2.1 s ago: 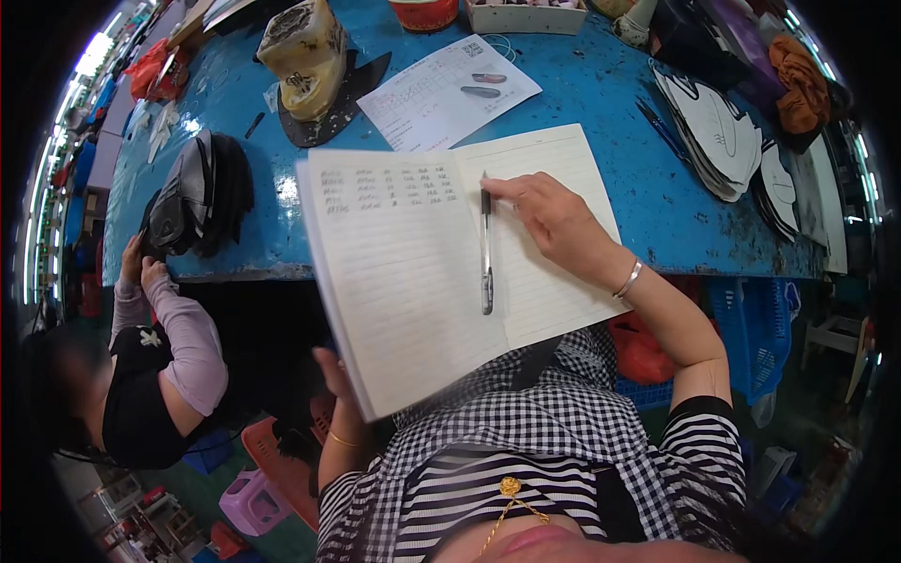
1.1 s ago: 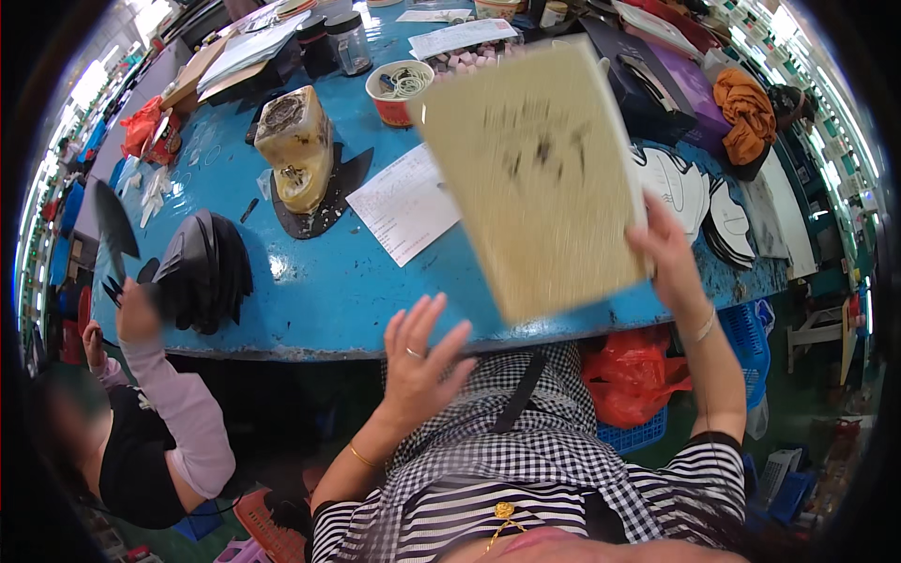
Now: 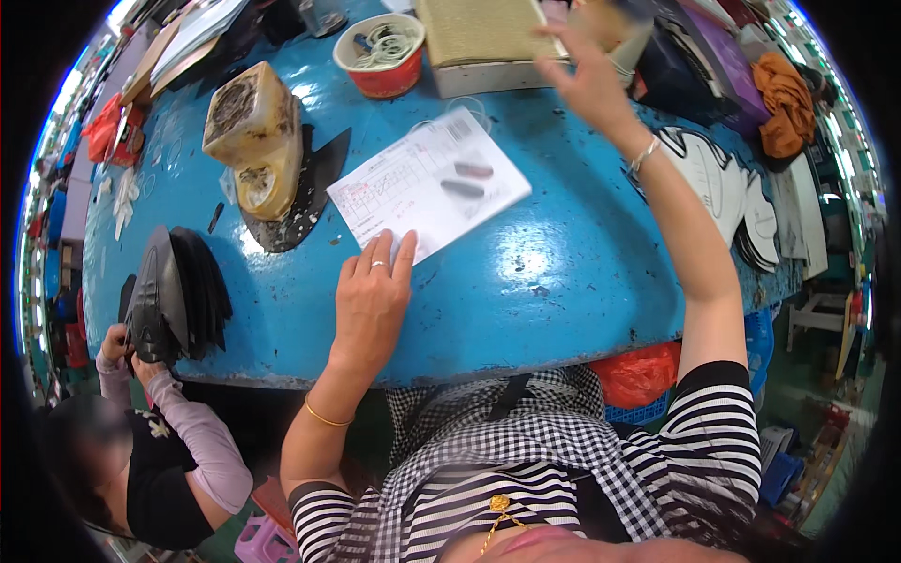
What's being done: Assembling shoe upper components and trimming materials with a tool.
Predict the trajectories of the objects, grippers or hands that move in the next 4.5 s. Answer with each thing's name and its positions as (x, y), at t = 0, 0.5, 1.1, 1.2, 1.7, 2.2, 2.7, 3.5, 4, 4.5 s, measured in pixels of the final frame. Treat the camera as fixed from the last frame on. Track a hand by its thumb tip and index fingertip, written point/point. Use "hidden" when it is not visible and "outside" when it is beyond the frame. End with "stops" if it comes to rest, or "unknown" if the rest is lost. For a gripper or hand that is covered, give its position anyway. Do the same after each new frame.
printed paper sheet: (429, 186) (548, 339) (565, 441) (558, 461) (598, 450) (638, 435) (650, 315) (599, 344) (601, 339) (627, 344)
red plastic bag: (636, 376) (636, 376) (636, 376) (636, 376) (636, 376) (636, 376) (648, 354) (638, 338) (630, 341) (638, 346)
left hand: (394, 274)/(407, 234) (411, 362)/(406, 352) (494, 398)/(521, 371) (540, 403)/(557, 366) (608, 436)/(600, 424) (639, 417)/(628, 414) (640, 316)/(622, 293) (586, 332)/(577, 319) (594, 351)/(584, 315) (594, 355)/(597, 341)
right hand: (536, 63)/(536, 32) (581, 360)/(562, 322) (598, 423)/(596, 434) (589, 435)/(584, 445) (611, 445)/(614, 429) (660, 430)/(655, 437) (630, 344)/(629, 340) (630, 332)/(620, 336) (621, 337)/(622, 336) (667, 346)/(669, 342)

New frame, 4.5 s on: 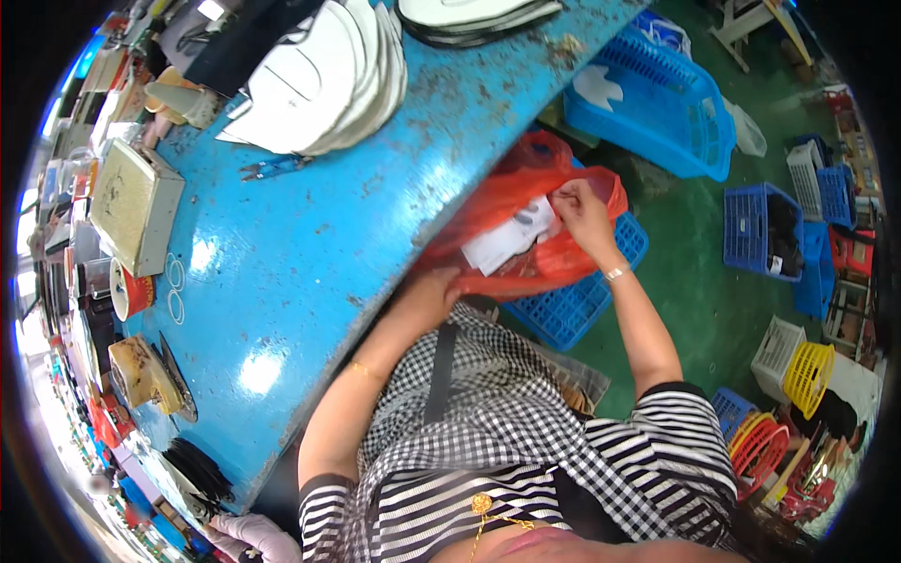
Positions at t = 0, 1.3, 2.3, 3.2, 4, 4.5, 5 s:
red plastic bag: (528, 225) (505, 210) stops
stack of white-lined shoe uppers: (476, 14) outside (290, 295) (272, 310) stops
bundle of black ribbon: hidden hidden hidden hidden hidden (401, 407) (254, 271)
left hand: (459, 291)/(458, 271) (400, 374)/(367, 297) (235, 307)/(206, 291) (361, 340)/(348, 318) (361, 338)/(365, 332) (353, 351)/(358, 346) (355, 365)/(332, 349)
right hand: (556, 200)/(560, 191) outside (349, 332)/(361, 322) (424, 314)/(417, 305) (399, 332)/(399, 331) (417, 395)/(398, 407) (206, 251)/(164, 216)

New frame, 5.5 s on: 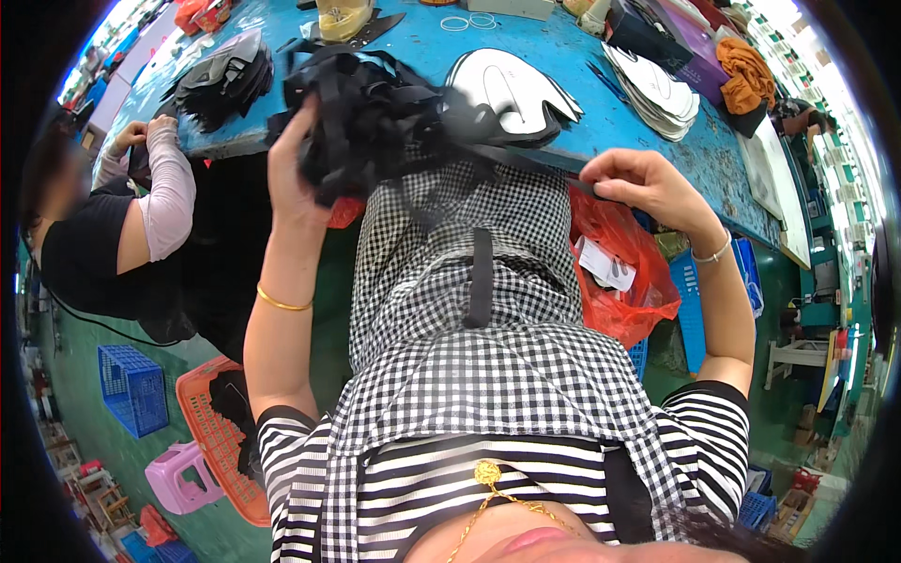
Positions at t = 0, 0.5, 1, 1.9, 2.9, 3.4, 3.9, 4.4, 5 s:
bundle of black ribbon: (373, 124) (225, 130) (422, 226) (553, 133) (275, 73) (550, 85) (551, 99) (505, 83) (515, 110)
blue thread snips: (608, 82) (608, 82) (608, 82) (608, 82) (635, 88) (612, 116) (595, 115) (593, 111) (596, 126)
left hand: (298, 107)/(333, 84) (160, 139)/(182, 105) (401, 245)/(421, 169) (549, 157)/(560, 98) outside (543, 83)/(541, 85) (541, 86)/(544, 102) (518, 95)/(513, 95) (512, 113)/(513, 108)
right hand: (599, 191)/(587, 180) (773, 210)/(770, 209) (838, 208)/(833, 200) (579, 115)/(562, 121) (636, 88)/(636, 87) (615, 105)/(594, 105) (567, 105)/(569, 105) (589, 108)/(586, 100) (582, 112)/(582, 104)

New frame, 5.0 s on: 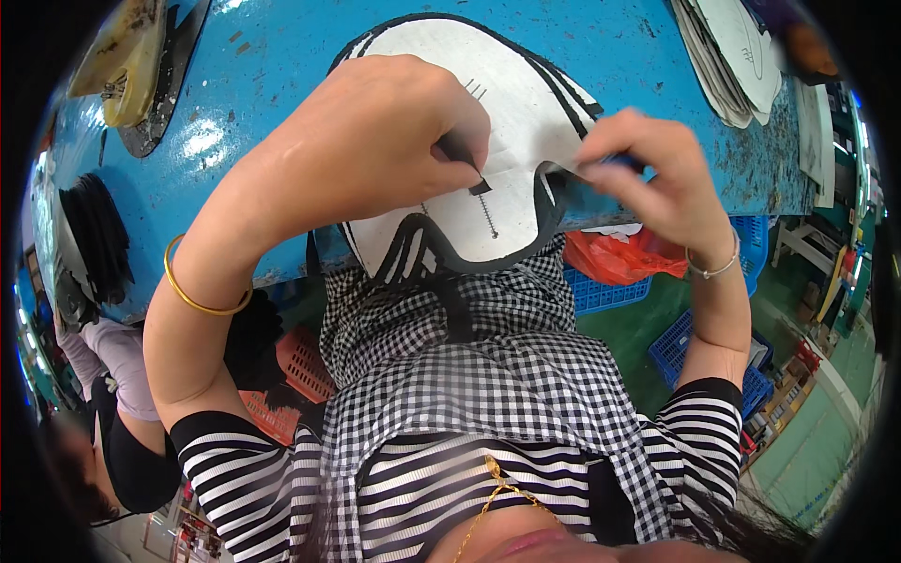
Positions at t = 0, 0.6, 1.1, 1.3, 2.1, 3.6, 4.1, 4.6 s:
bundle of black ribbon: (462, 158) (472, 158) (454, 117) (458, 107) (442, 86) (449, 122) (451, 108) (434, 77)
blue thread snips: (608, 165) (545, 179) (533, 176) (522, 131) (539, 110) (515, 172) (509, 126) (517, 106)
left hand: (456, 166)/(456, 150) (463, 164)/(467, 146) (457, 141)/(444, 119) (454, 127)/(448, 103) (440, 112)/(443, 91) (459, 140)/(443, 119) (454, 115)/(455, 90) (448, 98)/(433, 86)
right hand: (588, 152)/(590, 130) (552, 187)/(548, 166) (539, 179)/(535, 163) (538, 136)/(528, 121) (524, 131)/(545, 102) (532, 173)/(533, 157) (521, 143)/(519, 117) (511, 133)/(532, 102)

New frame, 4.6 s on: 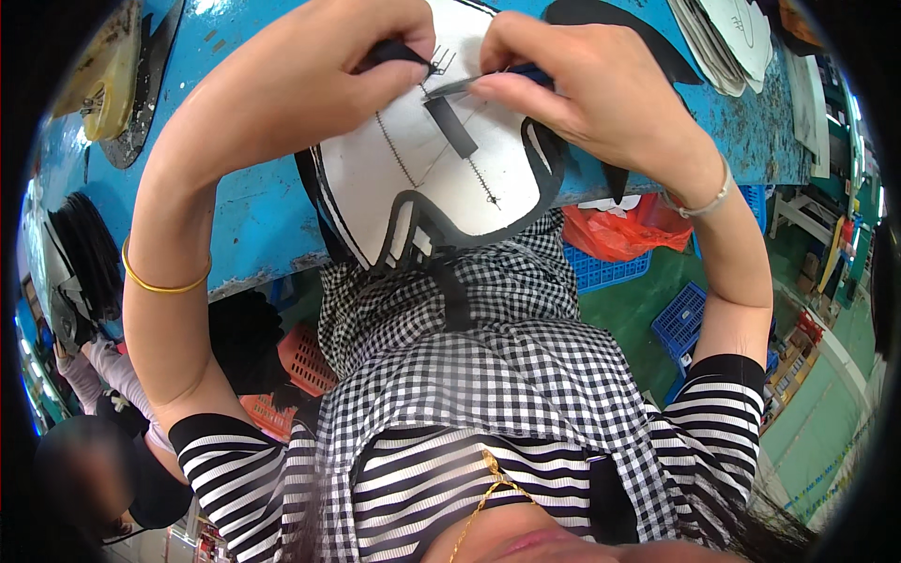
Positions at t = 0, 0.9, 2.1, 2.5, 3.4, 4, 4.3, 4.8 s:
bundle of black ribbon: (398, 56) (406, 100) (418, 80) (413, 71) (329, 21) (282, 120) (264, 182) (249, 270)
blue thread snips: (493, 80) hidden (506, 100) (487, 72) hidden hidden hidden hidden
black shoe upper with white lining: (450, 129) (660, 85) (608, 35) stops
black shoe upper with white lining: hidden (454, 123) (454, 123) (454, 123) (631, 78) (689, 93) (706, 106) (622, 100)
left hand: (415, 76)/(400, 66) (451, 127)/(439, 119) (422, 92)/(408, 72) (414, 91)/(403, 76) (275, 38)/(279, 45) (602, 184)/(627, 162) (591, 144)/(616, 123) (255, 258)/(227, 242)
right hand: (486, 107)/(508, 74) (721, 101)/(702, 77) (521, 110)/(511, 85) (472, 92)/(501, 59) (720, 74)/(688, 33) (730, 118)/(716, 94) (739, 134)/(732, 107) (706, 134)/(684, 121)

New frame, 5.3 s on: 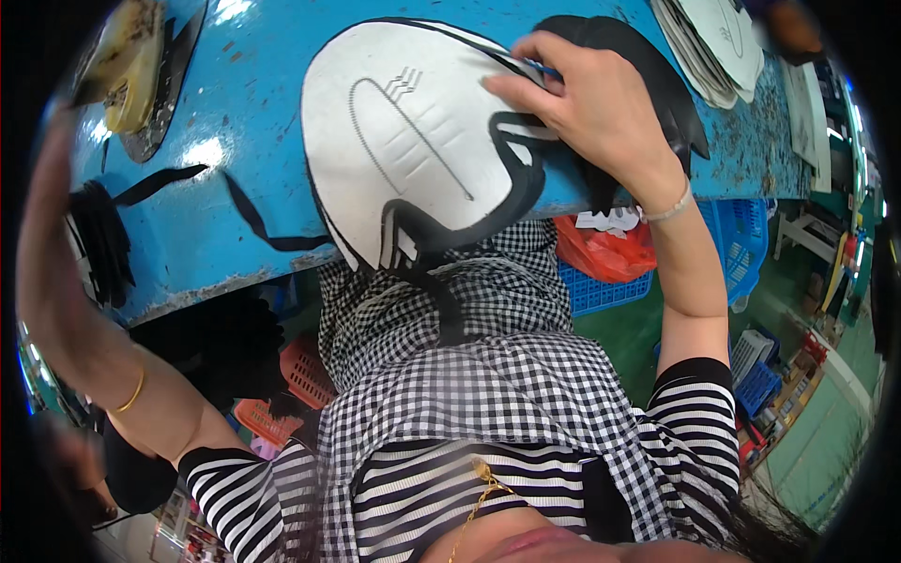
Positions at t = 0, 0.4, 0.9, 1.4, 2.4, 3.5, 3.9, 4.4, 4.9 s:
bundle of black ribbon: (350, 184) (409, 144) (408, 131) (402, 109) (224, 174) (396, 114) (398, 110) (383, 60) (394, 85)
blue thread snips: (538, 70) (544, 86) (473, 176) (474, 122) (503, 93) (493, 160) (491, 117) (412, 208) hidden
black shoe upper with white lining: (415, 138) (440, 141) (440, 141) (440, 141) (426, 125) (609, 70) (609, 70) (609, 70) hidden
black shoe upper with white lining: hidden hidden hidden hidden (425, 160) (425, 160) (425, 160) (405, 154) (628, 97)
right hand: (507, 86)/(529, 64) (514, 111)/(542, 71) (504, 181)/(492, 160) (485, 133)/(476, 109) (484, 115)/(482, 95) (502, 166)/(488, 151) (480, 138)/(493, 107) (455, 199)/(443, 173) (737, 110)/(695, 55)

